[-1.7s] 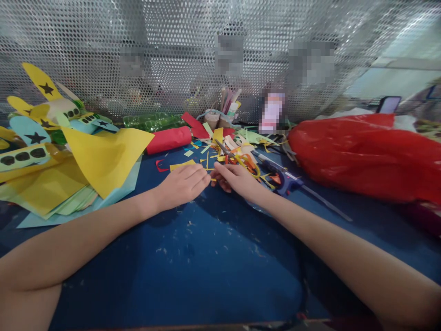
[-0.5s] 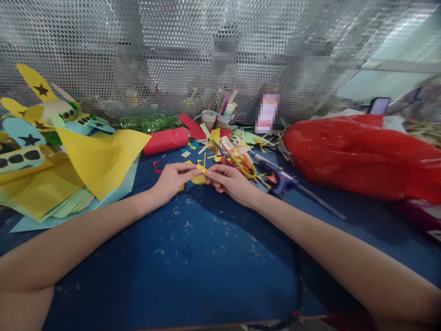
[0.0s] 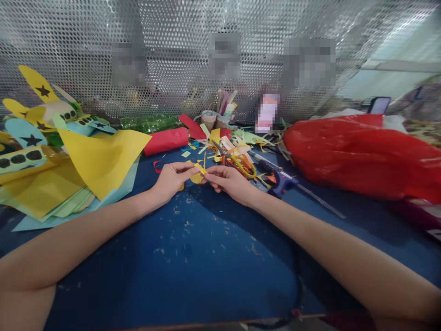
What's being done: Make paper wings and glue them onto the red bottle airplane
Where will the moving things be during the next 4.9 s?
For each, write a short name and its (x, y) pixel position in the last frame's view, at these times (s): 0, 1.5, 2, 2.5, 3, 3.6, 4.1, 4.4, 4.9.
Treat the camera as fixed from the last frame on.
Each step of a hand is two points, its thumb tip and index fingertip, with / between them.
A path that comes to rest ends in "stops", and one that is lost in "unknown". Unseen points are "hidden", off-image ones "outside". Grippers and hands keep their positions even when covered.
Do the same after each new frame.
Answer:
blue hot glue gun: (278, 178) (278, 178) (278, 178) (278, 178) (278, 178) (279, 172) (270, 150) (264, 137) (229, 149)
small yellow paper strip piece: (201, 169) (201, 171) (202, 173) (202, 172) (202, 172) (199, 166) (196, 166) (194, 165) (186, 158)
left hand: (201, 169)/(199, 167) (202, 172)/(197, 159) (202, 173)/(197, 170) (201, 173)/(199, 173) (202, 174)/(199, 168) (201, 171)/(197, 166) (199, 169)/(196, 166) (197, 167)/(193, 164) (189, 160)/(186, 158)
right hand: (203, 176)/(203, 177) (201, 180)/(199, 180) (200, 181)/(199, 183) (200, 182)/(199, 183) (200, 182)/(200, 184) (271, 174)/(292, 190) unknown

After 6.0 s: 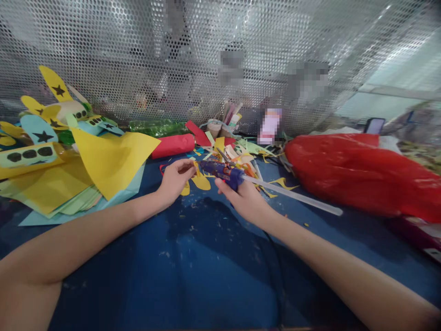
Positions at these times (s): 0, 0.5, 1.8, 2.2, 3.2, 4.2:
blue hot glue gun: (225, 174) (224, 173) (225, 174) (224, 175) (255, 153) hidden
right hand: (215, 179)/(219, 190) (215, 179)/(215, 184) (215, 180)/(214, 181) (213, 181)/(219, 190) (242, 151)/(242, 172) unknown

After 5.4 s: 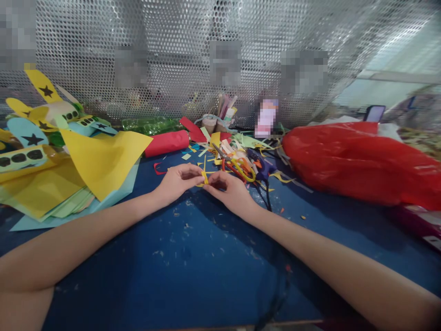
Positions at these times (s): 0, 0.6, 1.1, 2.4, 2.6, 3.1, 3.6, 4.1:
right hand: (203, 185)/(209, 186) (208, 180)/(210, 180) (207, 180)/(209, 180) (209, 180)/(209, 180) (210, 179)/(211, 180) stops

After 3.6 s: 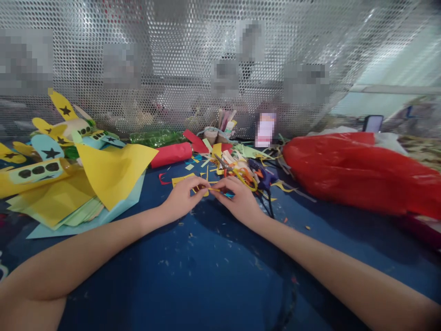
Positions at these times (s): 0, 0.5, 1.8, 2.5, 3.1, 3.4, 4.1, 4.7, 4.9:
left hand: (208, 188)/(211, 189) (204, 184)/(206, 185) (199, 193)/(202, 195) (201, 196)/(205, 197) (179, 172)/(183, 172) (182, 182)/(181, 179) (197, 179)/(200, 181) (209, 161)/(214, 164) unknown

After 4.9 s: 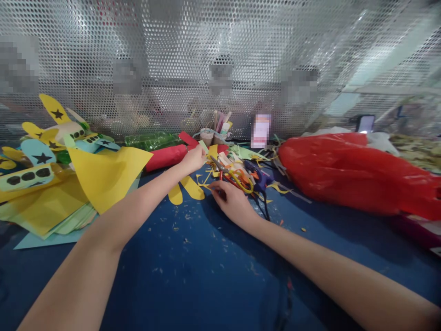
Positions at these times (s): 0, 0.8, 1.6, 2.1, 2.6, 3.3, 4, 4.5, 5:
blue hot glue gun: (260, 178) (260, 178) (260, 177) (259, 177) (256, 163) (210, 193) (201, 205) (202, 204) (204, 202)
right hand: (215, 192)/(209, 189) (214, 188)/(208, 189) (231, 178)/(231, 180) (244, 177)/(260, 184) (250, 164)/(254, 166) (203, 208)/(201, 208) (196, 216)/(200, 213) (197, 213)/(202, 212) (197, 210)/(202, 210)

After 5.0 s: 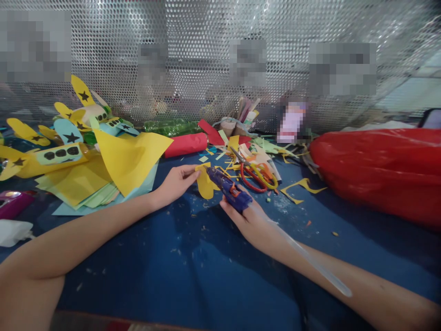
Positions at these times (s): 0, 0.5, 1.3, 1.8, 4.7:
right hand: (220, 199)/(223, 200) (219, 203)/(220, 201) (225, 197)/(224, 195) (224, 198)/(222, 195) (226, 192)/(224, 193)

